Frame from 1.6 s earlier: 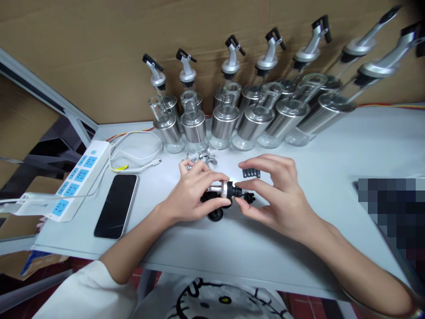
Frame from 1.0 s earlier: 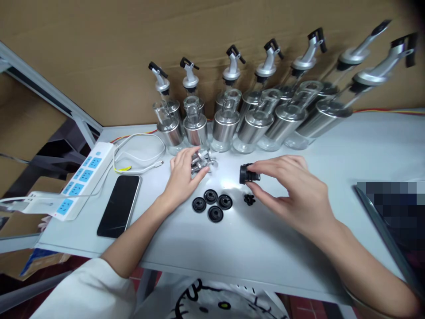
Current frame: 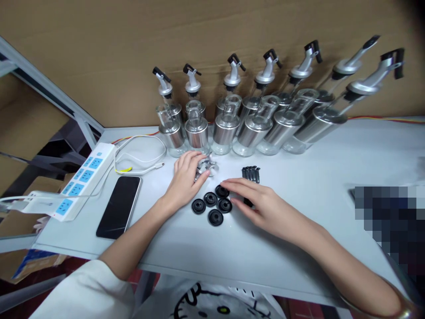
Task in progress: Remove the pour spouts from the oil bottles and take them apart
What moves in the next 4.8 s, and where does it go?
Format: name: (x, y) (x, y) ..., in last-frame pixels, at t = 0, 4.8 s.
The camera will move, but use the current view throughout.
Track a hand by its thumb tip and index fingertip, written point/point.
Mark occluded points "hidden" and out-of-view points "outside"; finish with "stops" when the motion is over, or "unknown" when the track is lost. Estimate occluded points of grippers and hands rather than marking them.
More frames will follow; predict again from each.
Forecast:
glass oil bottle with steel sleeve: (321, 124) (334, 112)
silver spout body: (369, 83) (403, 56)
black spout lever: (392, 54) (424, 30)
small black nozzle cap: (398, 73) outside
right hand: (233, 197)/(218, 188) (360, 82)/(352, 86)

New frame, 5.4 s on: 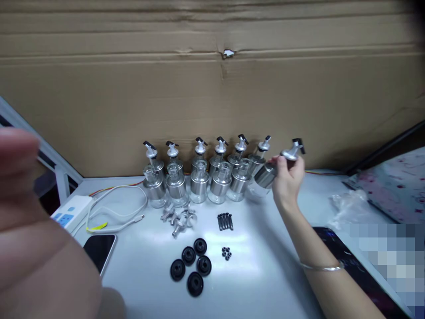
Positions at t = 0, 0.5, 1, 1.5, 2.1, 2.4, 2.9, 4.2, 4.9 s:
glass oil bottle with steel sleeve: (265, 176) (259, 189) (250, 191) (252, 191) (269, 199) (263, 189) (260, 181) stops
silver spout body: (292, 152) (252, 171) (233, 181) (234, 179) (227, 173) (226, 176) (227, 194) (220, 225) (204, 207)
black spout lever: (297, 141) (248, 158) (222, 173) (222, 172) (217, 169) (216, 172) (222, 187) (219, 218) (228, 210)
right hand: (282, 154)/(283, 154) (248, 182)/(244, 177) (229, 193)/(229, 189) (229, 192)/(234, 193) (267, 151)/(259, 173) (282, 151)/(267, 166) (265, 159)/(272, 151) (224, 220)/(225, 223) (239, 213)/(239, 217)

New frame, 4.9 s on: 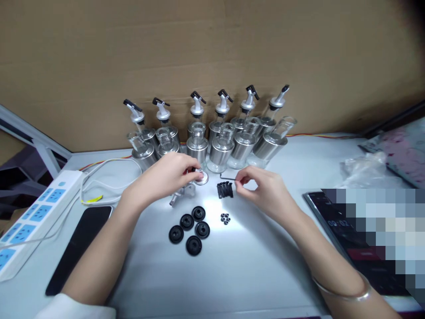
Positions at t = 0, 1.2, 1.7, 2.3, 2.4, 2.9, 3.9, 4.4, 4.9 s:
silver spout body: (201, 176) (203, 173) (203, 176) (210, 181) (214, 183) (220, 195) (210, 196) stops
black spout lever: (228, 178) (229, 188) (225, 188) (230, 187) stops
black ribbed stopper: hidden hidden hidden hidden (205, 182) (202, 187) (198, 196) stops
left hand: (203, 175)/(200, 179) (205, 170)/(201, 174) (205, 173)/(201, 177) (212, 180)/(209, 181) (215, 183)/(214, 183) (217, 215)/(221, 196) (198, 204)/(199, 192) (208, 207)/(206, 192) (206, 207)/(206, 191)
right hand: (240, 181)/(239, 185) (235, 194)/(230, 193) (232, 193)/(222, 190) (218, 197)/(214, 188) (216, 196)/(216, 186) (216, 204)/(227, 214) (219, 194)/(215, 196) (221, 191)/(217, 197) (221, 196)/(218, 195)

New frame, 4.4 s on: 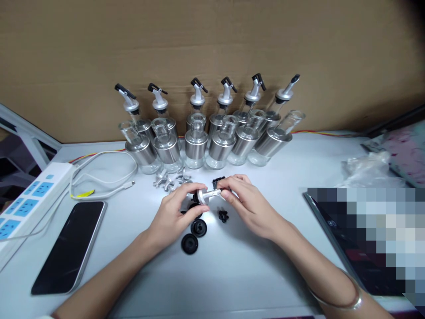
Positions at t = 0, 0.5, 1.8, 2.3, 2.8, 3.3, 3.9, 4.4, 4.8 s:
silver spout body: (207, 195) (208, 196) (204, 194) (205, 194) (205, 194) (206, 195) (207, 204) stops
small black nozzle cap: (224, 190) (227, 189) (223, 211) stops
black ribbed stopper: (195, 197) (194, 196) (192, 195) (193, 195) (193, 195) (193, 196) (193, 209) stops
left hand: (205, 205)/(205, 189) (204, 205)/(205, 188) (201, 201)/(202, 187) (201, 202)/(203, 187) (201, 202)/(203, 188) (202, 203)/(203, 188) (206, 212)/(205, 198) (205, 211)/(204, 198) (207, 216)/(203, 202)
right hand: (220, 189)/(216, 195) (220, 194)/(217, 193) (226, 221)/(218, 213) (225, 220)/(217, 216) (221, 213)/(217, 219) (233, 223)/(219, 214) (229, 223)/(220, 213) (219, 220)/(216, 208) (207, 208)/(199, 202)

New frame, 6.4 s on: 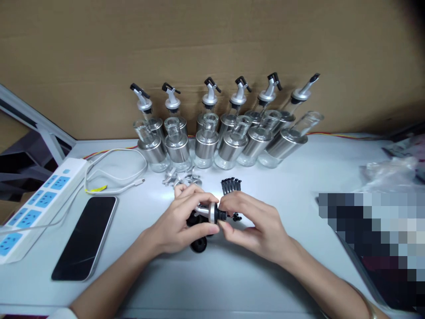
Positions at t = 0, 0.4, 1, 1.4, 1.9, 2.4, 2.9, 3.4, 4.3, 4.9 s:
silver spout body: (208, 212) (208, 210) (206, 208) (211, 209) (209, 209) (208, 208) (203, 207) (199, 198) (186, 182) (190, 182)
black ribbed stopper: (221, 214) (222, 214) (221, 208) (222, 207) (221, 208) (220, 208) (214, 207) (232, 207) (217, 201) (215, 216)
left hand: (221, 227)/(217, 205) (220, 222)/(219, 207) (220, 220)/(218, 202) (218, 216)/(219, 199) (219, 218)/(214, 201) (221, 222)/(213, 201) (217, 213)/(212, 206) (200, 196)/(201, 203) (190, 185)/(189, 168) (192, 188)/(192, 169)
right hand: (220, 219)/(221, 220) (222, 224)/(219, 223) (225, 220)/(225, 208) (220, 211)/(220, 204) (221, 212)/(220, 208) (219, 213)/(218, 210) (223, 220)/(215, 216) (235, 214)/(228, 224) (226, 207)/(215, 206) (218, 220)/(209, 218)

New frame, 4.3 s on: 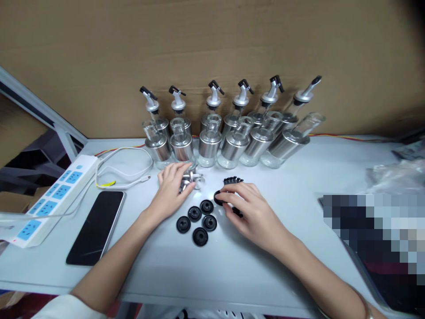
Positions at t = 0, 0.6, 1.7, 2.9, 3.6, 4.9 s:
black ribbed stopper: (219, 198) (216, 212) (212, 213) stops
steel-sleeved oil bottle with pour spout: (288, 117) (288, 117) (288, 117) (288, 117) (282, 121) (370, 143)
left hand: (194, 182)/(193, 166) (195, 185)/(195, 167) (196, 187)/(200, 174) unknown
right hand: (227, 203)/(216, 202) (219, 216)/(210, 213) (225, 201)/(217, 200) (301, 130)/(332, 115) (301, 116)/(291, 119) (302, 144)/(369, 123)

